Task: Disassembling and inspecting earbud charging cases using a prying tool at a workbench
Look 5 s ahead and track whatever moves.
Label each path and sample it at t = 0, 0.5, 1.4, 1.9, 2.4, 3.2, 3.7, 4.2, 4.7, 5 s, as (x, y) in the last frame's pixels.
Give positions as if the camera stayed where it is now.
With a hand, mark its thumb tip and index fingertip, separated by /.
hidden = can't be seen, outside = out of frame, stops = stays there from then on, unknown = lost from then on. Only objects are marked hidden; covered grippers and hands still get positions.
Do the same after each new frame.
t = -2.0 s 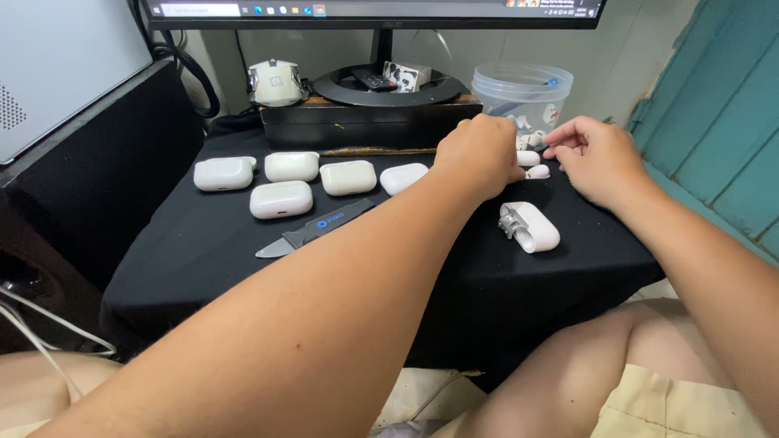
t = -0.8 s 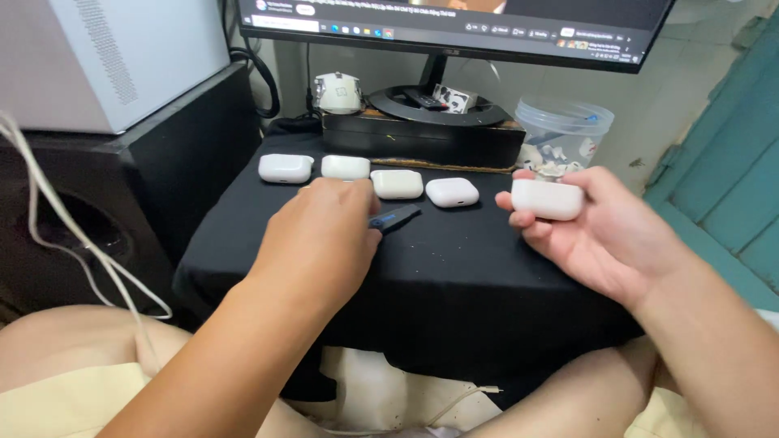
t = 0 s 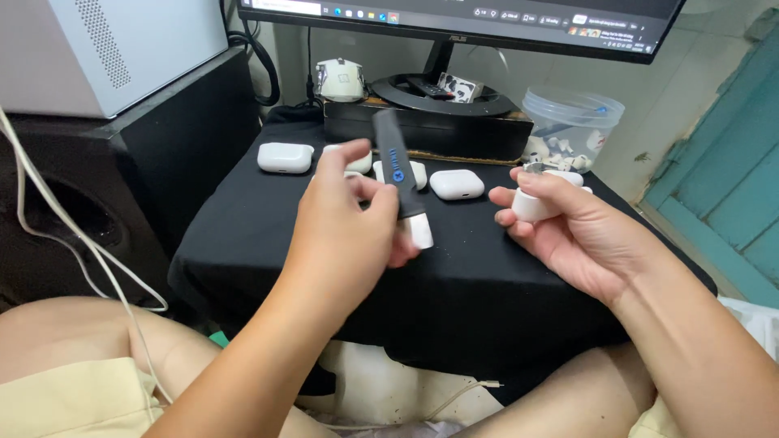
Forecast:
black iFixit prying tool: (399, 176) (401, 157) (486, 121) (417, 142) (487, 152) (488, 157) (504, 160) (482, 163) (483, 173) (523, 170)
white charging case outer shell: (542, 201) (535, 203) (533, 211) (534, 199) (543, 203) (557, 202) (561, 207) (569, 205) stops
charging case inner assembly with circuitry: hidden hidden (541, 197) (540, 199) (539, 200) (554, 200) (559, 205) (569, 204) stops
small metal hinge: (534, 168) (518, 175) (514, 190) (517, 179) (521, 190) (529, 194) (538, 197) (540, 198) (572, 192) (570, 187)
left hand: (384, 191)/(372, 150) (423, 155)/(421, 162) (514, 130)/(479, 144) (448, 138)/(442, 128) (522, 151)/(533, 141) (526, 152)/(535, 145) (528, 160)/(542, 156) (505, 153)/(504, 141) (498, 159)/(492, 152) (550, 163)/(568, 158)
right hand: (520, 178)/(516, 176) (514, 189)/(519, 173) (487, 222)/(507, 197) (564, 140)/(517, 186) (548, 151)/(519, 169) (554, 159)/(528, 186) (551, 172)/(522, 185) (554, 166)/(535, 190) (558, 163)/(562, 229) (544, 169)/(560, 202)

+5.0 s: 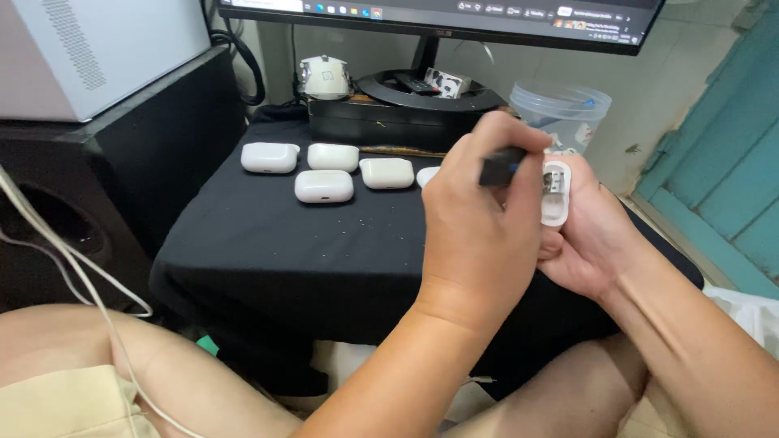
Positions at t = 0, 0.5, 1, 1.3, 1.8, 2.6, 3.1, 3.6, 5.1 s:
black iFixit prying tool: (503, 165) (475, 148) (471, 158) (472, 155) (432, 125) (467, 125) (385, 159) (376, 167) (360, 160)
white charging case outer shell: (555, 196) (562, 196) (564, 197) (562, 196) (536, 186) (516, 191) (518, 183) (567, 198) (560, 195)
charging case inner assembly with circuitry: (555, 196) (561, 196) (563, 197) (561, 197) (533, 187) (502, 177) (434, 208) (428, 216) (421, 198)
small metal hinge: (553, 181) (558, 180) (559, 183) (560, 187) (530, 176) hidden hidden hidden hidden
left hand: (527, 158)/(544, 153) (497, 134)/(496, 130) (484, 143)/(479, 137) (486, 139)/(482, 133) (428, 84)/(456, 111) (469, 150)/(467, 174) (410, 182)/(404, 210) (409, 187)/(404, 214) (404, 189)/(410, 191)
right hand: (526, 164)/(542, 197) (537, 175)/(544, 201) (540, 165)/(551, 221) (538, 173)/(538, 198) (532, 135)/(520, 187) (521, 147)/(466, 155) (530, 175)/(502, 160) (582, 214)/(563, 185) (397, 232)/(431, 167)

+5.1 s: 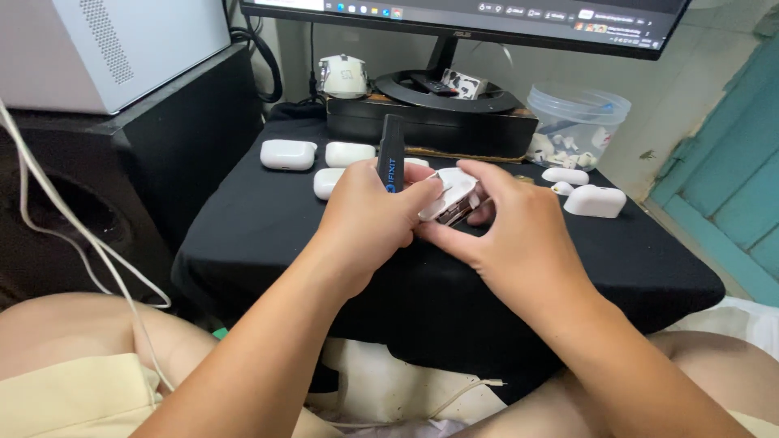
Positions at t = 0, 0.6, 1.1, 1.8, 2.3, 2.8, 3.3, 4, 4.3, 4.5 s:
black iFixit prying tool: (391, 158) (389, 156) (371, 152) (394, 157) (393, 159) (437, 179) (423, 173) (431, 172) (426, 172) (424, 172)
charging case inner assembly with circuitry: (449, 197) (450, 199) (457, 215) (450, 219) (450, 219) (451, 215) (468, 218) (526, 197) (592, 198) (618, 226)
small metal hinge: hidden hidden (427, 179) (463, 185) (608, 225) (606, 220) stops
left hand: (434, 187)/(439, 190) (426, 181)/(434, 185) (426, 165)/(428, 170) (454, 170)/(452, 183) (438, 187)/(445, 177) (466, 228)/(446, 211) (448, 210)/(443, 203) (483, 202)/(470, 212) (458, 207)/(459, 220) (456, 207)/(458, 219)
right hand: (423, 230)/(457, 167) (432, 229)/(445, 187) (445, 237)/(457, 222) (464, 200)/(464, 192) (614, 219)/(633, 249) (603, 227)/(624, 243) (511, 249)/(507, 201) (539, 198)/(525, 203) (608, 206)/(602, 194) (634, 226)/(627, 215)

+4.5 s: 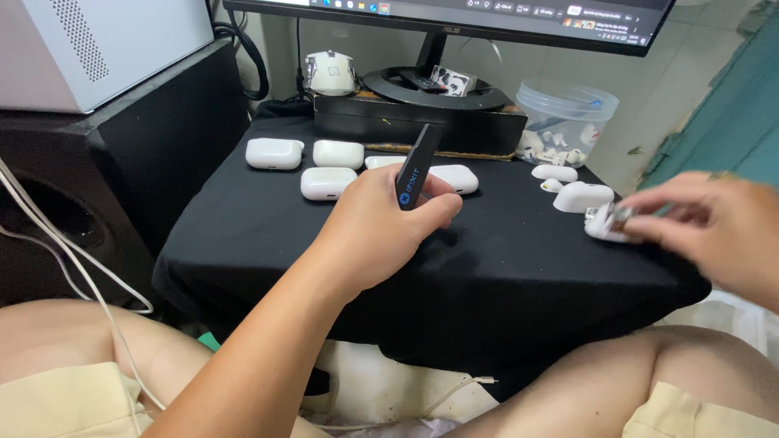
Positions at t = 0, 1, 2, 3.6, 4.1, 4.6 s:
black iFixit prying tool: (416, 169) (417, 168) (409, 164) (390, 150) stops
charging case inner assembly with circuitry: (611, 223) (638, 218) stops
left hand: (449, 205)/(451, 217) (441, 206)/(451, 212) (446, 180)/(429, 191) (414, 183)/(415, 160) (413, 183)/(423, 159) (414, 187)/(422, 164)
right hand: (627, 222)/(619, 211) (587, 200)/(577, 167) (442, 226)/(446, 157) unknown

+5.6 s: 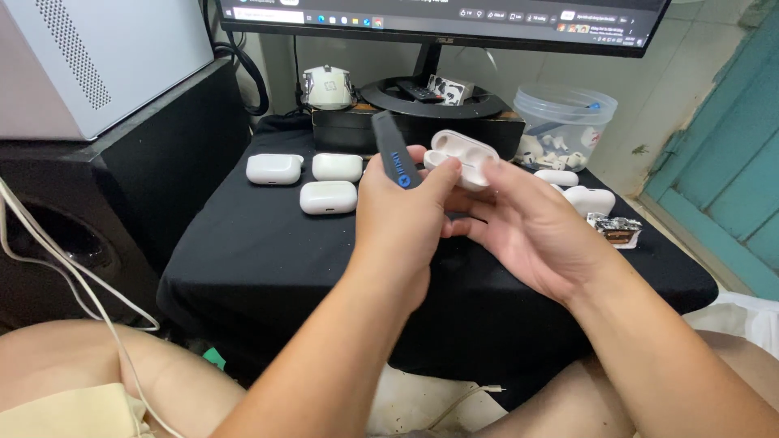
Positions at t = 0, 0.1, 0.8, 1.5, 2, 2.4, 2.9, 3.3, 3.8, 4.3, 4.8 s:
black iFixit prying tool: (396, 153) (393, 159) (393, 107) (415, 127) (423, 134) (419, 139) (422, 140) (435, 144) (433, 140) (406, 127) (421, 113)
white charging case with blue X inside lid: (461, 159) (460, 157) (463, 182) (466, 188) (469, 187) (470, 188) (471, 188) (477, 193) (475, 200) (457, 195) (474, 203)
left hand: (453, 161)/(426, 151) (454, 161)/(425, 155) (411, 104)/(437, 131) (443, 133)/(428, 125) (450, 135)/(433, 127) (449, 138)/(431, 131) (450, 140)/(433, 131) (454, 149)/(442, 138) (454, 150)/(444, 141) (429, 122)/(419, 118) (450, 114)/(432, 105)
right hand: (479, 166)/(431, 151) (472, 174)/(439, 166) (489, 161)/(455, 171) (483, 165)/(456, 168) (485, 165)/(460, 166) (485, 165)/(460, 166) (486, 164)/(460, 167) (483, 171)/(464, 182) (477, 175)/(457, 184) (482, 168)/(453, 168) (494, 155)/(477, 180)

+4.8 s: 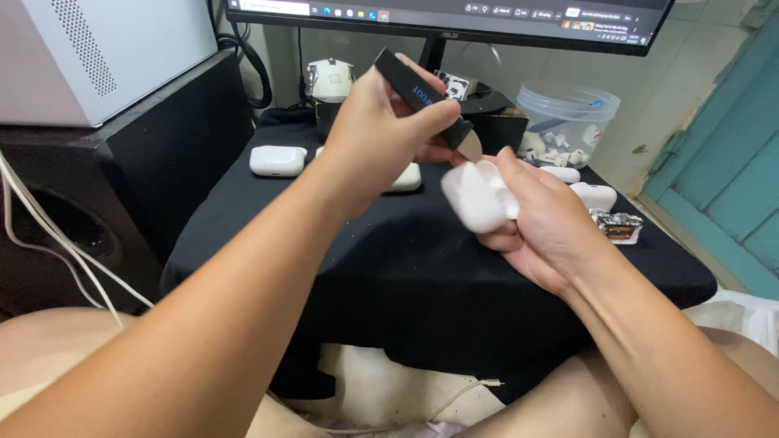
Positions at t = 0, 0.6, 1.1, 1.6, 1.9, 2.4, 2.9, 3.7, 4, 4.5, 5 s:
black iFixit prying tool: (428, 103) (423, 112) (447, 106) (446, 107) (448, 107) (463, 110) (463, 124) (453, 114) (415, 62) (473, 133) (489, 149)
white charging case with blue X inside lid: (478, 196) (487, 207) (494, 204) (497, 214) (502, 214) (500, 221) (494, 217) (486, 199) (475, 190) (466, 201) (479, 200)
left hand: (457, 105)/(440, 96) (454, 111)/(435, 100) (475, 119)/(458, 105) (472, 108)/(454, 110) (474, 116)/(460, 103) (487, 123)/(475, 113) (484, 130)/(470, 139) (469, 95)/(478, 98) (427, 82)/(442, 71) (459, 160)/(462, 167) (471, 167)/(458, 151)
right hand: (499, 148)/(481, 173) (491, 155)/(481, 168) (495, 156)/(481, 164) (495, 155)/(463, 183) (510, 141)/(464, 192) (501, 136)/(462, 208) (497, 132)/(467, 172) (479, 156)/(444, 149) (491, 151)/(452, 161) (481, 161)/(459, 175) (484, 160)/(481, 179)

